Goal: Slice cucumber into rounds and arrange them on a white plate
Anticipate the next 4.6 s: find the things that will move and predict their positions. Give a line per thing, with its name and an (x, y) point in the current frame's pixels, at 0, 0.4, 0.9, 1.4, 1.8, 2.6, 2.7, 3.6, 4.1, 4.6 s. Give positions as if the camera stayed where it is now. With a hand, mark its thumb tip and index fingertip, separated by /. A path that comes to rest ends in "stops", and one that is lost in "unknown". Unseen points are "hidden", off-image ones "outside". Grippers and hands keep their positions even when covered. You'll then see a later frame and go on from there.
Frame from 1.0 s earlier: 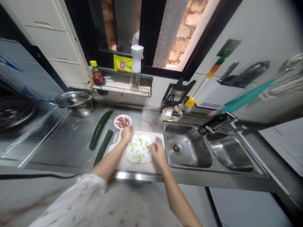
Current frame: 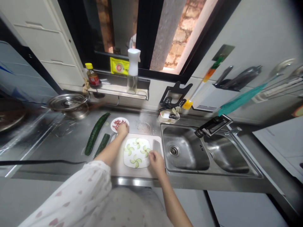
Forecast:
left hand: (128, 126)/(128, 126) (135, 127)/(135, 130) (138, 137)/(136, 139) (137, 144)/(137, 144) (135, 151)/(134, 153) (133, 158)/(132, 159) stops
right hand: (151, 154)/(149, 154) (147, 148)/(145, 148) (139, 139)/(138, 140) (139, 144)/(138, 146) (138, 153)/(137, 154) (137, 160)/(138, 162) (137, 160)/(137, 161) stops

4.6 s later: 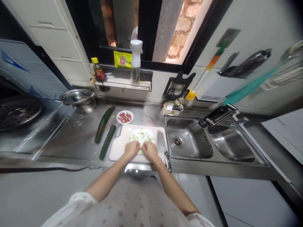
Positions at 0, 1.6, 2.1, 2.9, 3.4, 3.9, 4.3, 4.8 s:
right hand: (144, 146)/(144, 147) (154, 146)/(151, 147) (153, 147)/(151, 148) (147, 137)/(145, 138) (140, 137)/(139, 139) stops

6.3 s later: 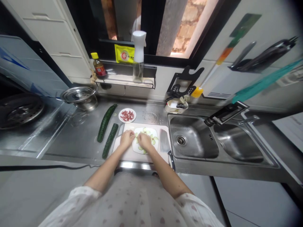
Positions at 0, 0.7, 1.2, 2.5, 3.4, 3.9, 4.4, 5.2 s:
left hand: (134, 136)/(133, 135) (135, 136)/(134, 135) (136, 136)/(134, 135) (136, 136)/(134, 135) (127, 138)/(126, 135) (132, 145)/(132, 141) (132, 148)/(133, 143) (132, 149)/(130, 141)
right hand: (139, 136)/(139, 138) (139, 136)/(139, 138) (139, 136)/(139, 138) (139, 139)/(138, 140) (160, 138)/(158, 136) (157, 149)/(158, 145) stops

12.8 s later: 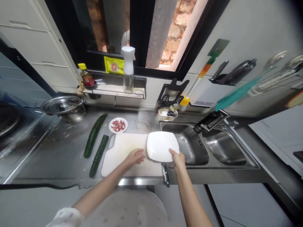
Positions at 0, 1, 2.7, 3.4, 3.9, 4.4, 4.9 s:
empty white square plate: (162, 146) (142, 126) stops
black-handled kitchen knife: (165, 169) (165, 169) (165, 169) (165, 169) (164, 152) (161, 155) (162, 157)
left hand: (145, 152)/(144, 151) (134, 134)/(134, 131) unknown

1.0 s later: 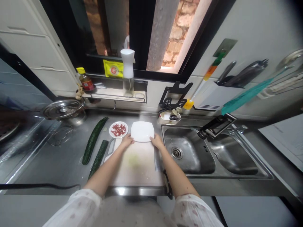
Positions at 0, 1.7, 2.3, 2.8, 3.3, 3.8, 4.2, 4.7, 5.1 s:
shorter cucumber with a cut end: (98, 158) (98, 158) (98, 158) (99, 158) (97, 160) (102, 158) (112, 165) (115, 166) (115, 166)
black-handled kitchen knife: (161, 166) (161, 166) (161, 166) (164, 169) (161, 171) (162, 174) (165, 179) (163, 182) (153, 184)

